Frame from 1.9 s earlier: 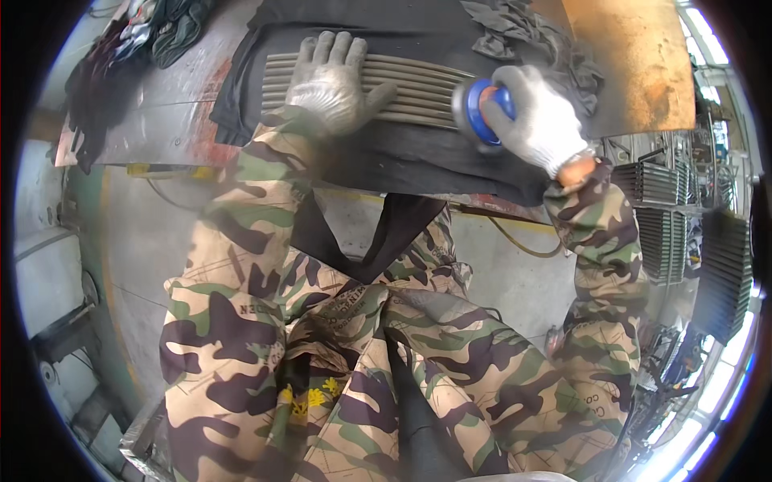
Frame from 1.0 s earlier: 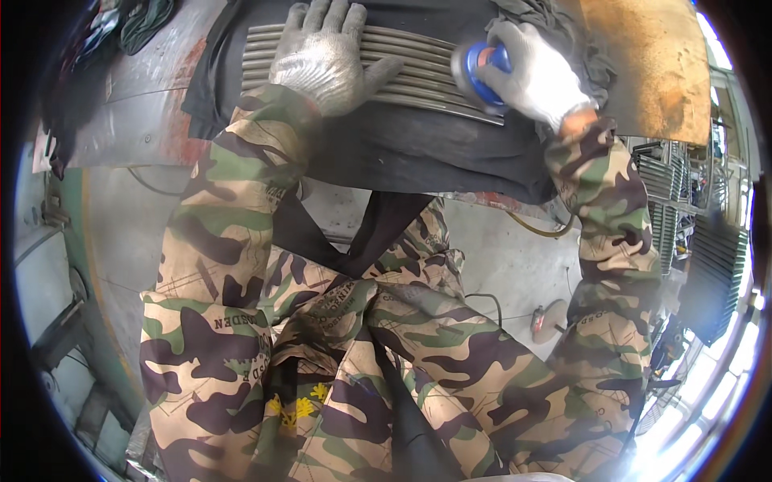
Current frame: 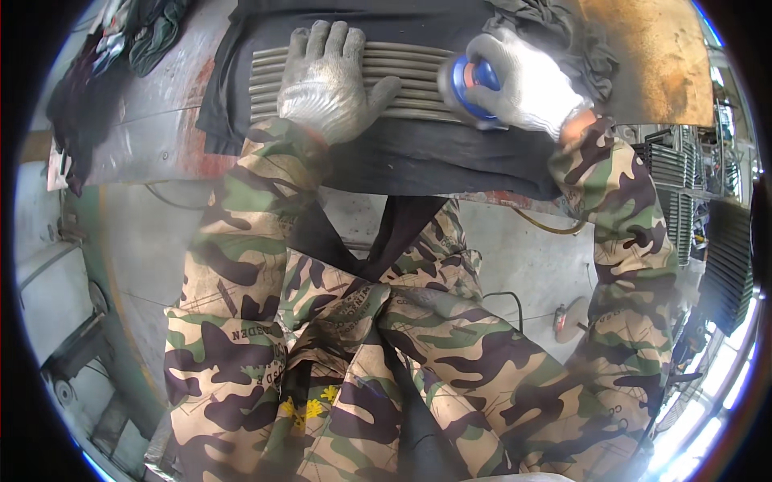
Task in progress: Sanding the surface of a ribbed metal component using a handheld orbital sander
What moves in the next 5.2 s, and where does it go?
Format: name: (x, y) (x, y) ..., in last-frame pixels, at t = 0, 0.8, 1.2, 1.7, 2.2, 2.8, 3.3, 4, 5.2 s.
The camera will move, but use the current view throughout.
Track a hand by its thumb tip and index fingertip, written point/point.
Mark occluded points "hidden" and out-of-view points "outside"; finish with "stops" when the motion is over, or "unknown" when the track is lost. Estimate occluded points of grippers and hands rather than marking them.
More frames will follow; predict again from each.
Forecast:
blue orbital sander: (474, 88) (468, 55) (456, 80) (454, 63) (456, 82) (473, 84) (487, 68) (461, 72) (486, 89)
bunch of metal rods: (372, 81) (381, 82) (382, 79) (383, 76) (382, 76) (384, 75) (390, 64) (378, 55) (391, 54)
right hand: (472, 83)/(473, 52) (469, 45)/(476, 34) (457, 78)/(453, 45) (454, 51)/(444, 25) (458, 80)/(454, 51) (477, 78)/(479, 55) (487, 60)/(494, 40) (462, 64)/(467, 42) (489, 84)/(491, 62)

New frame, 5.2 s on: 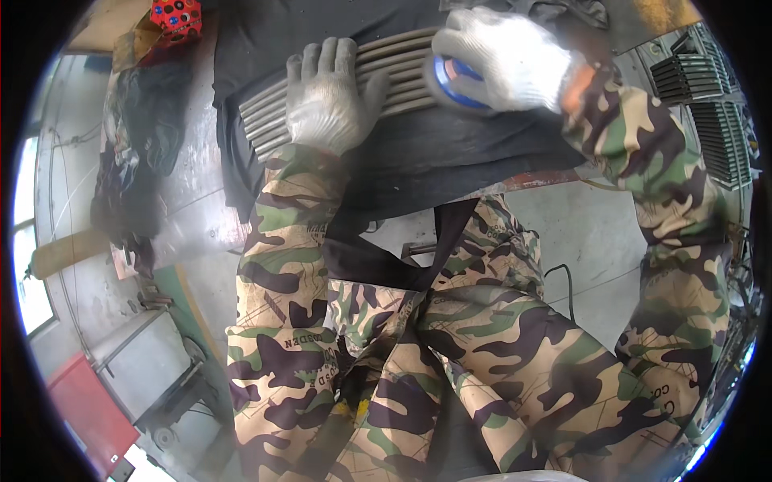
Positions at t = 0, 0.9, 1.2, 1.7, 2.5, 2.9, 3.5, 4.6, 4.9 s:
blue orbital sander: (460, 78) (448, 71) (454, 69) (445, 47) (451, 41) (453, 56) (445, 59) (448, 29) (445, 27)
bunch of metal rods: (367, 82) (358, 77) (361, 72) (360, 73) (359, 83) (357, 87) (359, 96) (356, 87) (353, 88)
left hand: (381, 79)/(355, 44) (373, 59)/(345, 29) (364, 47)/(339, 28) (364, 48)/(337, 29) (366, 69)/(339, 42) (362, 68)/(340, 49) (373, 80)/(346, 47) (370, 59)/(339, 33) (365, 57)/(333, 33)
right hand: (459, 72)/(452, 50) (447, 65)/(442, 43) (455, 61)/(449, 40) (441, 40)/(436, 19) (451, 35)/(447, 14) (447, 47)/(434, 21) (440, 53)/(427, 26) (431, 14)/outside (426, 12)/outside

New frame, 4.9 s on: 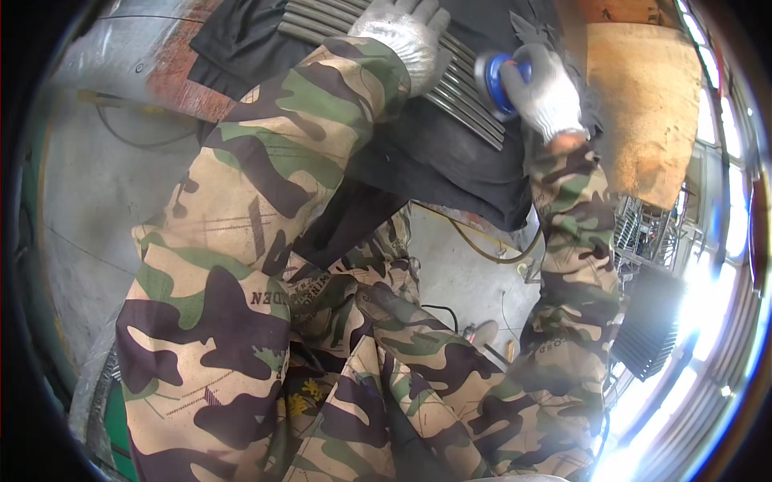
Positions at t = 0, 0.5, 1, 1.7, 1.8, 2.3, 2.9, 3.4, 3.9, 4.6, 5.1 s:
blue orbital sander: (504, 83) (502, 93) (490, 75) (470, 84) (484, 72) (487, 81) (499, 99) (490, 114) (486, 127) (474, 120) (489, 84)
bunch of metal rods: (403, 53) (405, 62) (403, 64) (389, 68) (399, 65) (390, 70) (397, 65) stops
left hand: (443, 46)/(440, 6) (447, 63)/(445, 19) (442, 63)/(445, 26) (429, 50)/(425, 17) (426, 46)/(422, 18) (404, 54)/(402, 10) (410, 50)/(409, 8) (405, 36)/outside (417, 41)/(412, 1) stops
right hand: (509, 65)/(519, 54) (506, 71)/(517, 61) (494, 58)/(506, 44) (487, 67)/(495, 49) (490, 55)/(500, 41) (493, 66)/(501, 51) (506, 85)/(514, 73) (495, 106)/(505, 90) (492, 119)/(500, 101) (481, 113)/(487, 90) (496, 69)/(505, 56)

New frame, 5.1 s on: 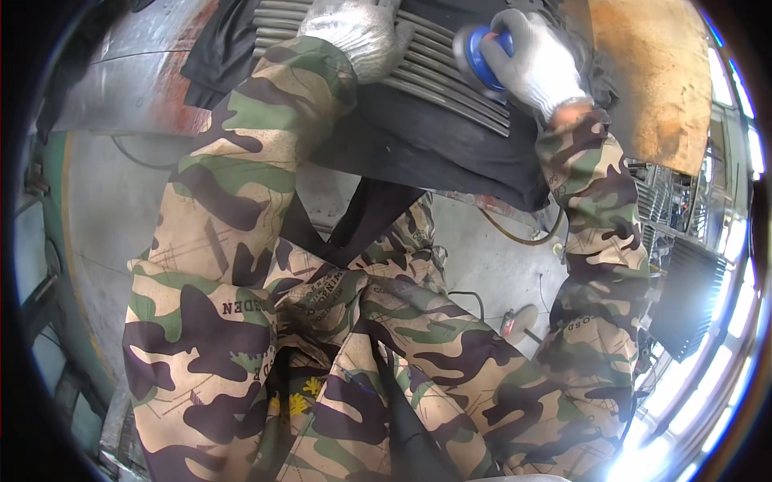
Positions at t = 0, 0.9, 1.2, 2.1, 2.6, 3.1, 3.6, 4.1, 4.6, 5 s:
blue orbital sander: (485, 57) (460, 61) (449, 69) (439, 46) (444, 43) (453, 65) (447, 68) (444, 57) (413, 68) (440, 65)
bunch of metal rods: (387, 48) (397, 52) (393, 49) (386, 65) (386, 58) (403, 61) (398, 58) (400, 58) (385, 50) (401, 48)
left hand: (404, 21)/outside (385, 32)/outside (378, 23)/outside (374, 46)/(373, 7) (380, 29)/outside (377, 24)/outside (381, 37)/(384, 4) (367, 35)/(372, 2) (372, 20)/outside (378, 14)/outside
right hand: (488, 39)/(497, 25) (460, 42)/(468, 24) (445, 52)/(451, 32) (446, 24)/(454, 14) (458, 28)/(468, 20) (448, 51)/(452, 30) (452, 54)/(457, 35) (443, 45)/(452, 31) (426, 47)/(437, 33) (448, 44)/(457, 31)

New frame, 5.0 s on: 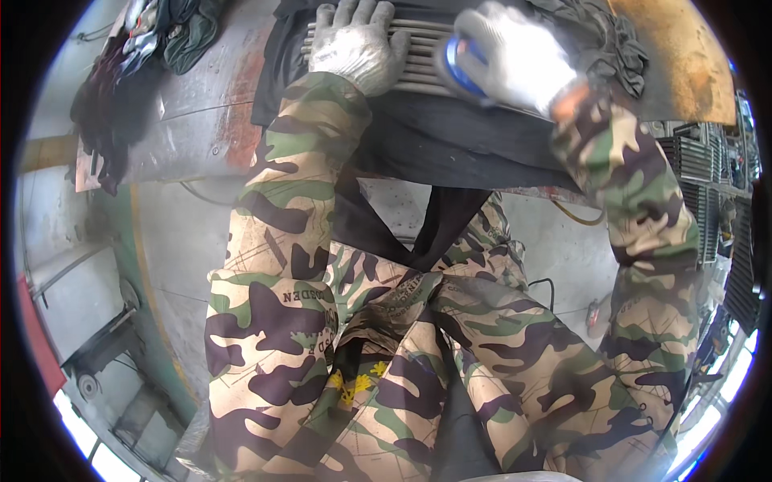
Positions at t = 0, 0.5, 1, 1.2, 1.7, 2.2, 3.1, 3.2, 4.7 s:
blue orbital sander: (464, 64) (458, 58) (479, 71) (475, 80) (489, 65) (494, 77) (480, 73) (475, 79) (485, 71)
left hand: (394, 33)/(384, 8) (390, 36)/(380, 9) (390, 39)/(379, 9) (386, 43)/(373, 12) (404, 42)/(386, 16) (412, 22)/(392, 3) (421, 24)/(414, 6) (421, 25)/(414, 6) (419, 36)/(409, 8)
right hand: (463, 42)/(466, 27) (458, 46)/(461, 29) (482, 51)/(486, 35) (479, 68)/(476, 47) (492, 48)/(495, 33) (493, 59)/(495, 38) (484, 60)/(482, 39) (484, 63)/(482, 42) (487, 62)/(491, 46)

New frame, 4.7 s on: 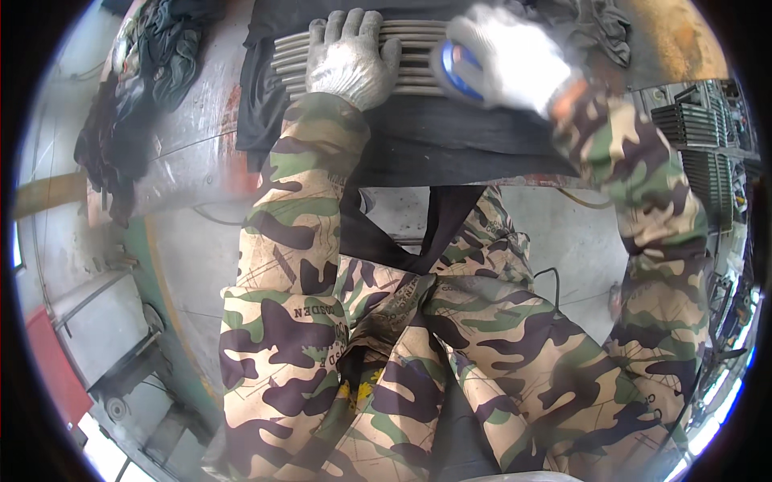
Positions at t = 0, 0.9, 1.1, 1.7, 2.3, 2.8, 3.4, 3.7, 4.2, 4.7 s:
blue orbital sander: (462, 67) (464, 57) (465, 80) (483, 86) (472, 62) (464, 64) (454, 80) (483, 75) (494, 62) (505, 56)
bunch of metal rods: (405, 58) (393, 54) (400, 53) (403, 60) (396, 51) (396, 52) (393, 53) (389, 54) (399, 52) (411, 64)
left hand: (393, 40)/(379, 12) (387, 31)/(365, 6) (397, 29)/(374, 4) (395, 39)/(369, 10) (391, 24)/(368, 3) (389, 25)/(366, 4) (381, 24)/(362, 5) (383, 25)/(364, 4) (371, 29)/(357, 4) (383, 50)/(369, 19)
right hand: (463, 59)/(465, 41) (463, 51)/(458, 29) (470, 63)/(464, 41) (483, 77)/(479, 57) (470, 54)/(465, 31) (462, 50)/(457, 27) (451, 58)/(449, 37) (487, 57)/(487, 37) (500, 52)/(499, 34) (501, 46)/(501, 29)

